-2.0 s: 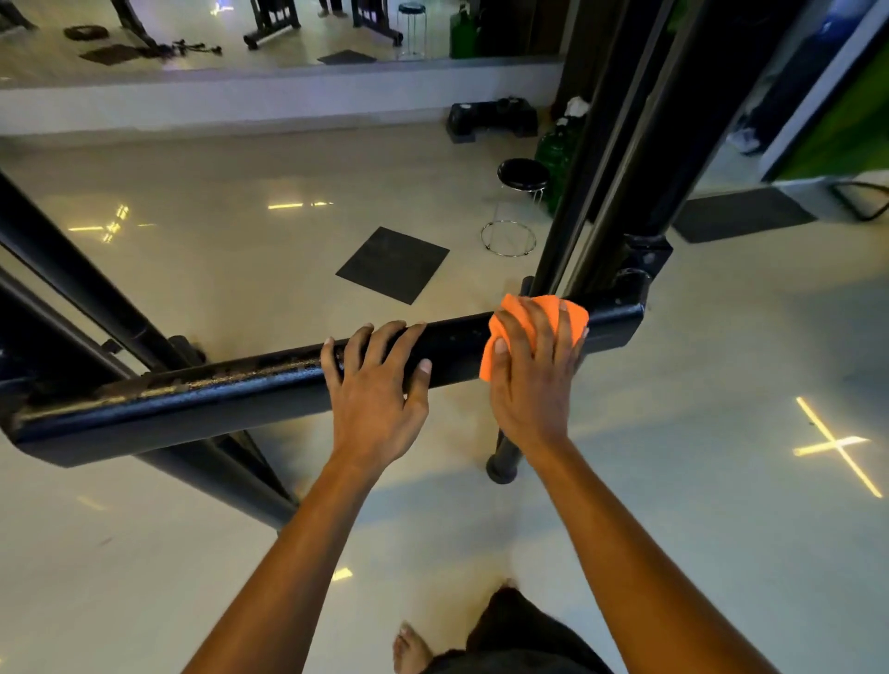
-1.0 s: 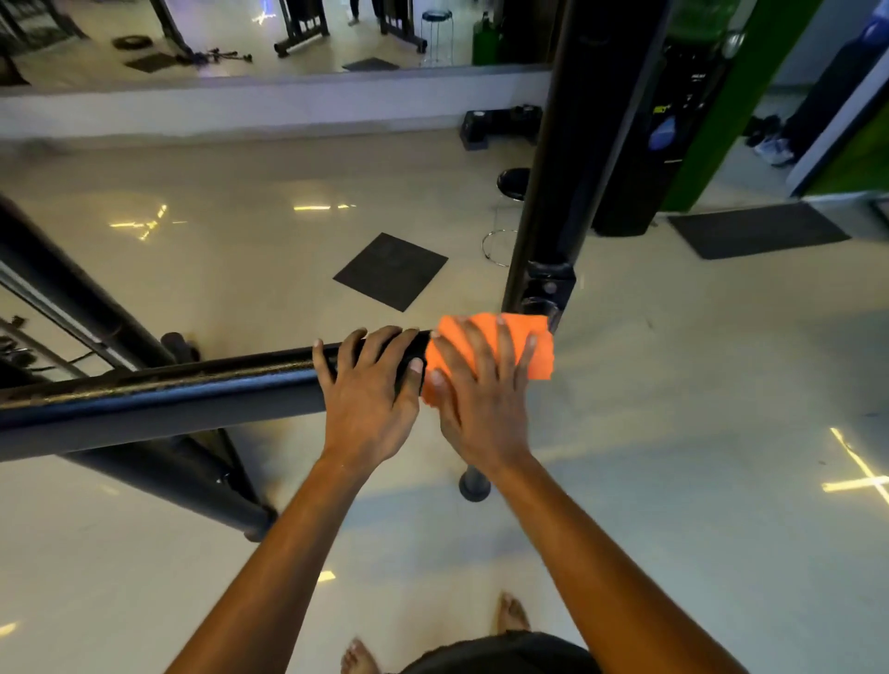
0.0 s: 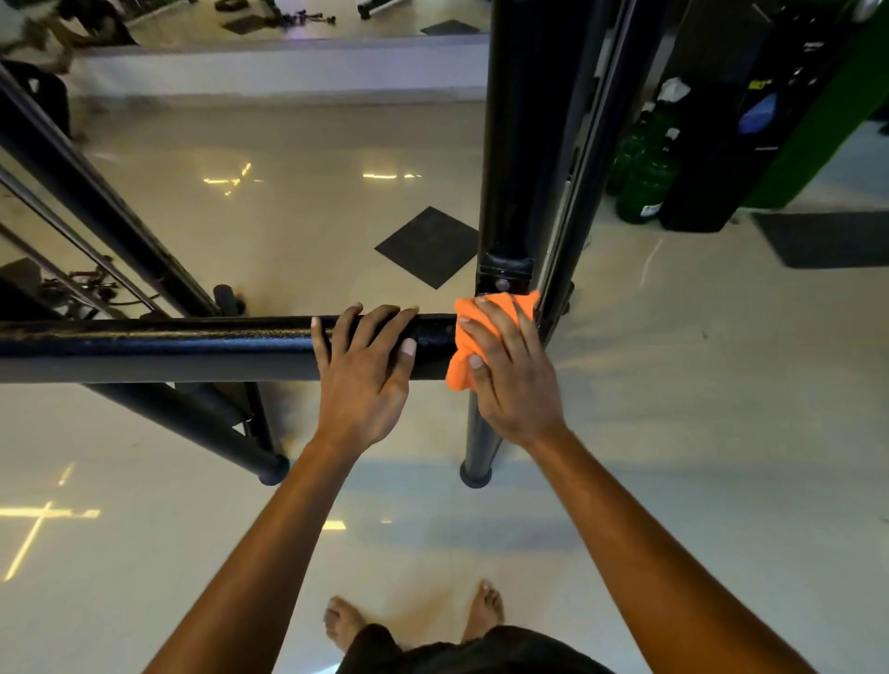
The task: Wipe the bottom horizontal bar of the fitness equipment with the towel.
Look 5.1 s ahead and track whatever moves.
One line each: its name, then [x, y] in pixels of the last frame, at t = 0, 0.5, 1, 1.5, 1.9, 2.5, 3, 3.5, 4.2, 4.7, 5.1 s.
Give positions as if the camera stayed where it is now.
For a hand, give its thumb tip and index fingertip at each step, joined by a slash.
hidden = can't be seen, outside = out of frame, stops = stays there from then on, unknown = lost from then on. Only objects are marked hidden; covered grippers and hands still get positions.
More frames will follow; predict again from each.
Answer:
orange cleaning towel: [490, 333] [484, 334] [487, 348] [519, 295] [541, 306] [740, 18] hidden hidden hidden hidden hidden
left hand: [403, 338]/[408, 310] [409, 343]/[408, 310] [411, 345]/[409, 312] [438, 342]/[442, 309] [485, 344]/[467, 307] [625, 77]/outside unknown
right hand: [477, 350]/[473, 312] [460, 350]/[467, 306] [478, 346]/[472, 307] [502, 327]/[501, 276] [533, 314]/[521, 269] outside unknown

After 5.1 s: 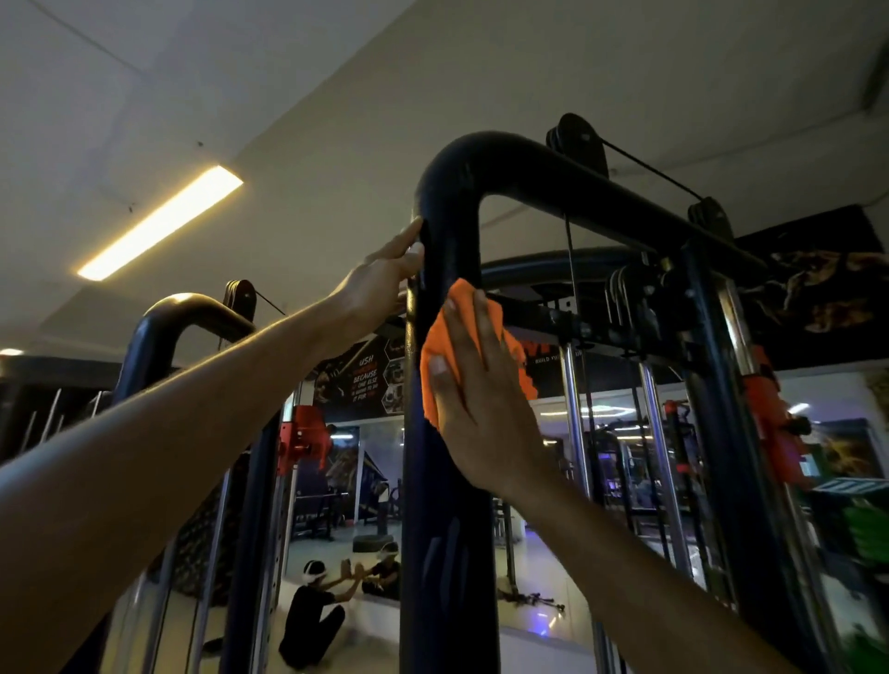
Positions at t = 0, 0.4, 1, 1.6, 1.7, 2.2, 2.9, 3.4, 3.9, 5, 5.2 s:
orange cleaning towel: [471, 353] [471, 386] [466, 473] [459, 502] [459, 455] [453, 511] outside outside outside outside outside
left hand: [416, 251]/[420, 221] [423, 275]/[421, 235] [416, 338]/[415, 286] [415, 419]/[410, 352] [411, 420]/[407, 351] [414, 473]/[404, 391] [411, 546]/[399, 455] [417, 619]/[400, 520] outside/[404, 618] outside outside
right hand: [437, 359]/[455, 299] [441, 399]/[465, 333] [435, 490]/[465, 416] [427, 513]/[463, 440] [424, 469]/[461, 402] [419, 525]/[465, 453] outside outside outside outside outside

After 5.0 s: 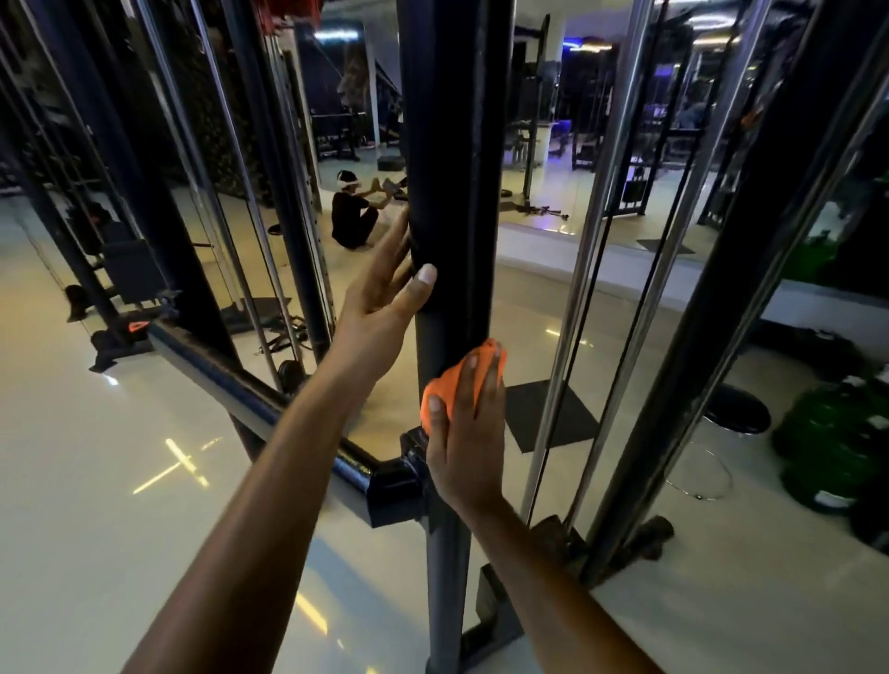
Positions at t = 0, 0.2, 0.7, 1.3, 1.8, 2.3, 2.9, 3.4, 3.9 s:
orange cleaning towel: [461, 385] [464, 362] [466, 445] [469, 460] [473, 400] [473, 414] [468, 447] [466, 488] [469, 546]
left hand: [432, 274]/[407, 208] [433, 309]/[411, 247] [445, 344]/[419, 292] [446, 381]/[416, 337] [441, 386]/[411, 343] [441, 392]/[414, 350] [436, 485]/[422, 431] [431, 496]/[423, 457] [436, 512]/[429, 484]
right hand: [439, 392]/[483, 346] [438, 373]/[488, 328] [449, 454]/[480, 411] [450, 471]/[486, 428] [454, 412]/[489, 367] [449, 427]/[485, 381] [443, 473]/[473, 423] [442, 514]/[472, 468] [454, 559]/[468, 521]

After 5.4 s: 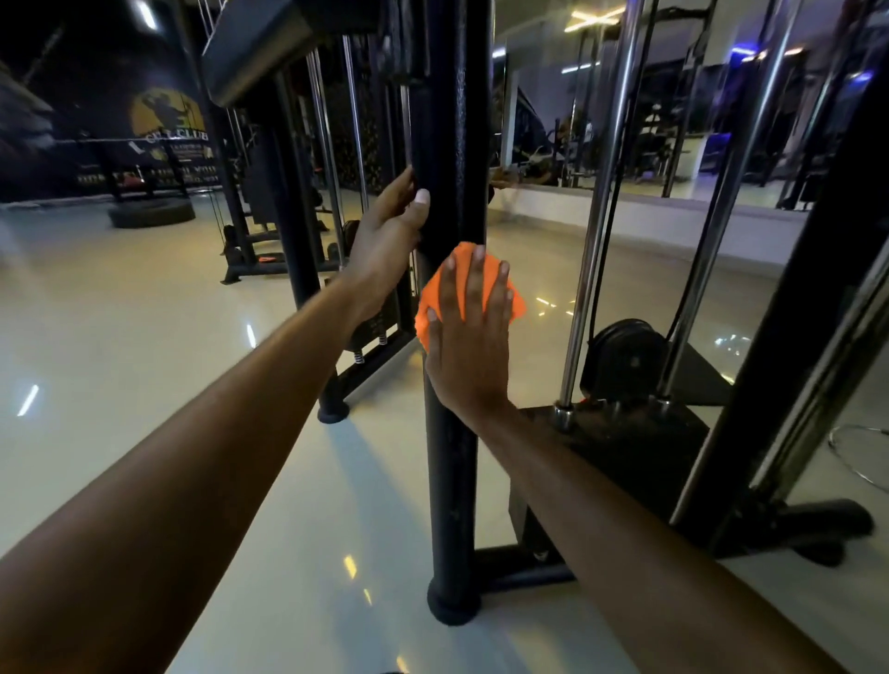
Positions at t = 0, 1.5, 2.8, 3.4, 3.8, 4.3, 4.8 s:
orange cleaning towel: [467, 293] [460, 424] [456, 472] [455, 458] [455, 488] [458, 496] [458, 519]
left hand: [424, 198]/[413, 172] [427, 367]/[436, 350] [426, 443]/[427, 421] [427, 446]/[425, 420] [429, 463]/[430, 440] [431, 479]/[433, 458] [436, 507]/[435, 483]
right hand: [431, 312]/[459, 260] [443, 434]/[469, 397] [434, 485]/[455, 448] [437, 470]/[462, 436] [435, 497]/[464, 467] [436, 508]/[463, 476] [437, 534]/[461, 505]

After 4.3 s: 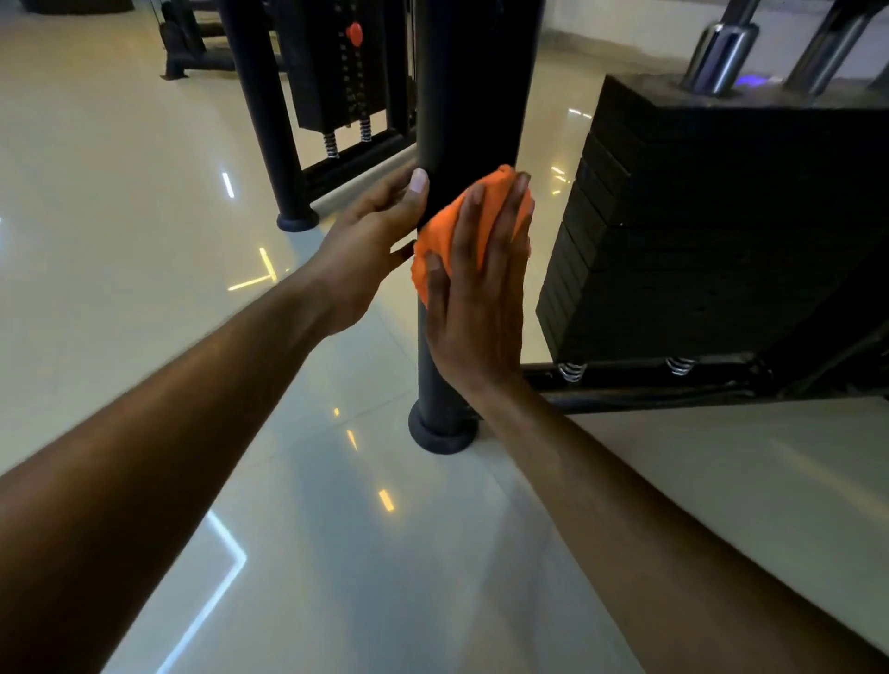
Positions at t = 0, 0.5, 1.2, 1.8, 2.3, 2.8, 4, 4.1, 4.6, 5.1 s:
orange cleaning towel: [471, 233] [464, 291] [462, 382] [495, 393] [520, 390] [518, 388] [564, 434] [588, 439] [615, 392] [637, 389]
left hand: [423, 193]/[428, 172] [429, 262]/[428, 232] [426, 339]/[425, 313] [436, 350]/[424, 327] [456, 375]/[421, 339] [455, 379]/[420, 345] [510, 433]/[499, 435] [534, 428]/[523, 423] [566, 394]/[554, 361] [561, 396]/[550, 361]
right hand: [429, 254]/[484, 197] [427, 315]/[473, 266] [440, 404]/[464, 354] [494, 423]/[492, 372] [507, 411]/[514, 366] [507, 403]/[523, 360] [562, 433]/[555, 398] [582, 432]/[579, 397] [594, 405]/[606, 362] [618, 405]/[638, 362]

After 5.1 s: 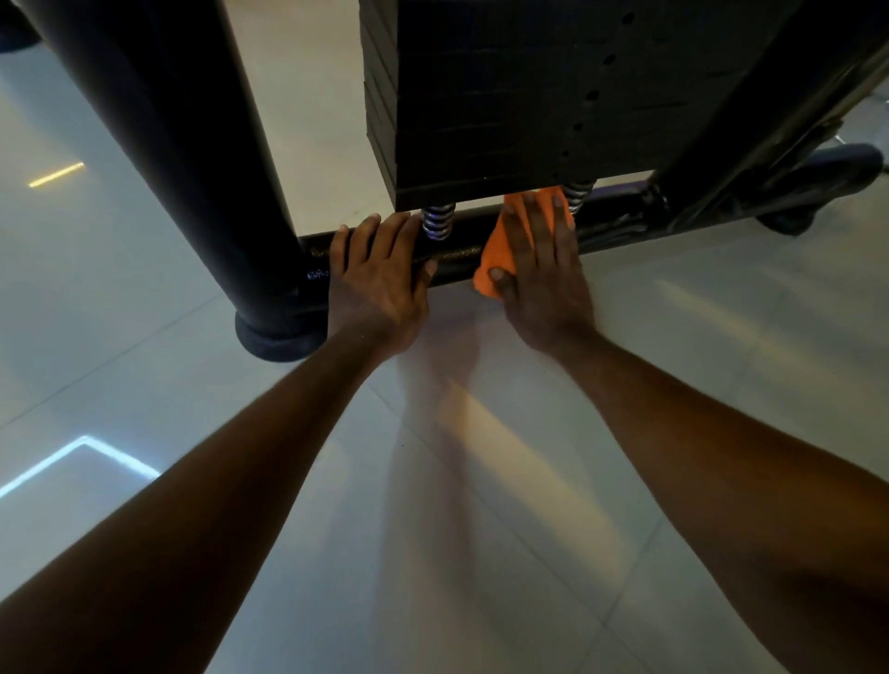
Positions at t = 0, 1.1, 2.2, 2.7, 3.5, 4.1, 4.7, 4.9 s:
orange cleaning towel: [521, 239] [515, 242] [617, 227] [641, 210] [643, 218] [802, 227] [732, 209] [722, 210]
left hand: [427, 261]/[409, 216] [431, 262]/[413, 213] [554, 238]/[537, 197] [553, 231]/[536, 198] [556, 239]/[544, 196] [707, 233]/[683, 204] [658, 203]/[629, 185] [661, 204]/[630, 185]
right hand: [501, 264]/[522, 203] [496, 270]/[491, 216] [597, 246]/[611, 195] [617, 229]/[641, 180] [630, 235]/[638, 184] [804, 212]/[795, 176] [699, 226]/[738, 183] [686, 229]/[717, 187]

